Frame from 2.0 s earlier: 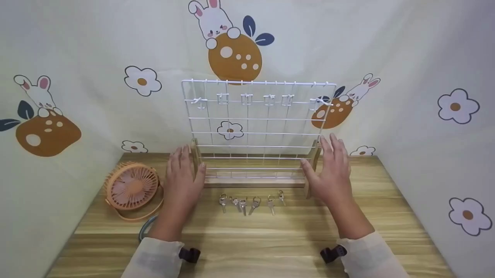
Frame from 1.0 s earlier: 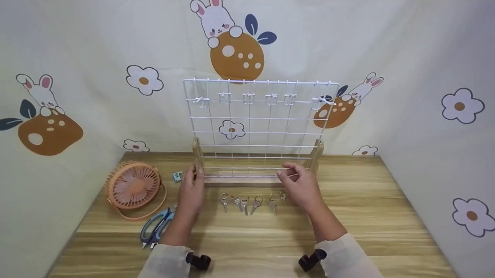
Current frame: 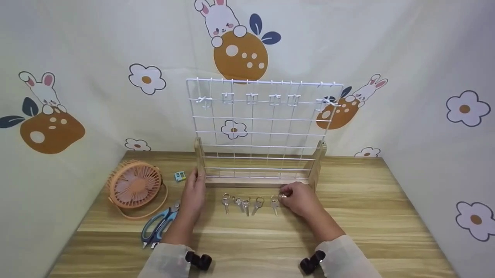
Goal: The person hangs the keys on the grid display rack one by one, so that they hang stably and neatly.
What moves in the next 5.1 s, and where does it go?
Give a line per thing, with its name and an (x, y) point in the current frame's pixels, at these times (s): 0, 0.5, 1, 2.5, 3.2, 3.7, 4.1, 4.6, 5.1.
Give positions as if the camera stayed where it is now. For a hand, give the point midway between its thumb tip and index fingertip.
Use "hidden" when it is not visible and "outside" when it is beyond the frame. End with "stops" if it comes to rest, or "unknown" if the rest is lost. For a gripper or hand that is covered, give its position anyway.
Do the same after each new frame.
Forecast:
small metal key with ring: (284, 197) (283, 195) (276, 184) (201, 115) (205, 116) (207, 107) stops
right hand: (277, 199) (278, 199) (272, 183) (196, 111) (204, 117) (242, 160) (262, 179) (270, 195) (273, 199)

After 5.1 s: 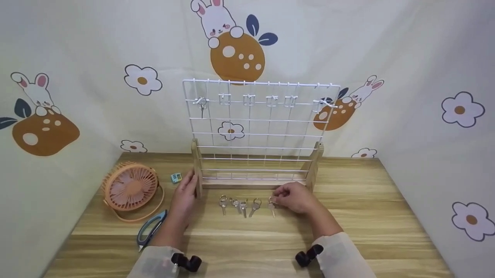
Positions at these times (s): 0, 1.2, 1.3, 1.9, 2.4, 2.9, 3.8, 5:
brassy metal key with ring: (272, 206) (260, 192) (257, 190) (240, 141) (224, 112) (226, 107) stops
right hand: (271, 201) (260, 187) (256, 185) (238, 133) (223, 102) (228, 112) (262, 177) (253, 205)

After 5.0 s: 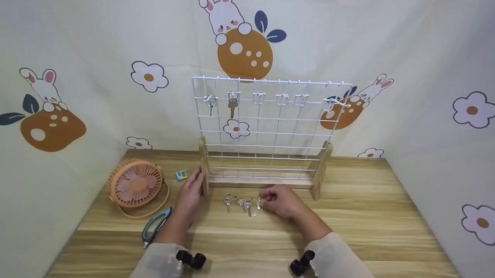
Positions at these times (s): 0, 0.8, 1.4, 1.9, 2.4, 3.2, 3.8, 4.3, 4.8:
silver key with ring: (259, 205) (260, 198) (260, 159) (262, 121) (256, 110) (257, 106) stops
right hand: (257, 204) (257, 194) (261, 153) (263, 113) (259, 102) (256, 162) (250, 189) (246, 202) (248, 202)

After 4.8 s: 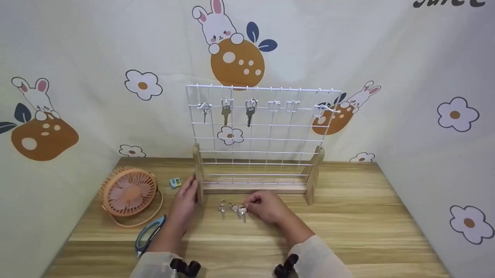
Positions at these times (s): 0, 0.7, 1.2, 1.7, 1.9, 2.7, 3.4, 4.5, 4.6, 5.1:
silver key with ring: (243, 212) (260, 172) (276, 128) (277, 117) (272, 117) stops
right hand: (242, 209) (258, 168) (276, 120) (277, 107) (273, 109) (258, 158) (235, 192) (226, 210) (226, 210) (232, 201)

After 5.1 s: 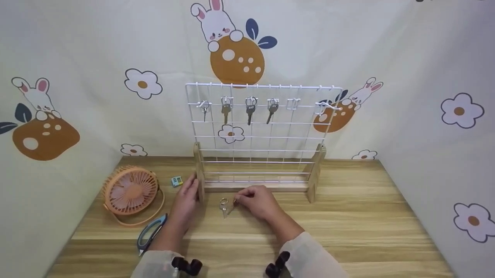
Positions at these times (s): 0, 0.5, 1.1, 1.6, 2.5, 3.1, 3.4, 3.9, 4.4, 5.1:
silver key with ring: (234, 205) (261, 168) (292, 123) (296, 112) (293, 110) stops
right hand: (233, 200) (258, 163) (291, 115) (298, 103) (275, 153) (235, 182) (219, 194) (218, 204) (217, 207) (220, 198)

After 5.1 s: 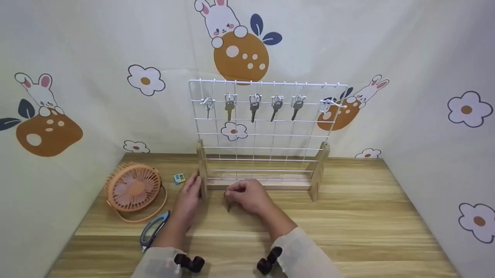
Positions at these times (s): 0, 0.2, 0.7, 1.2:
silver key with ring: (227, 202) (235, 189) (305, 157) (347, 116)
right hand: (223, 196) (233, 184) (304, 145) (345, 105)

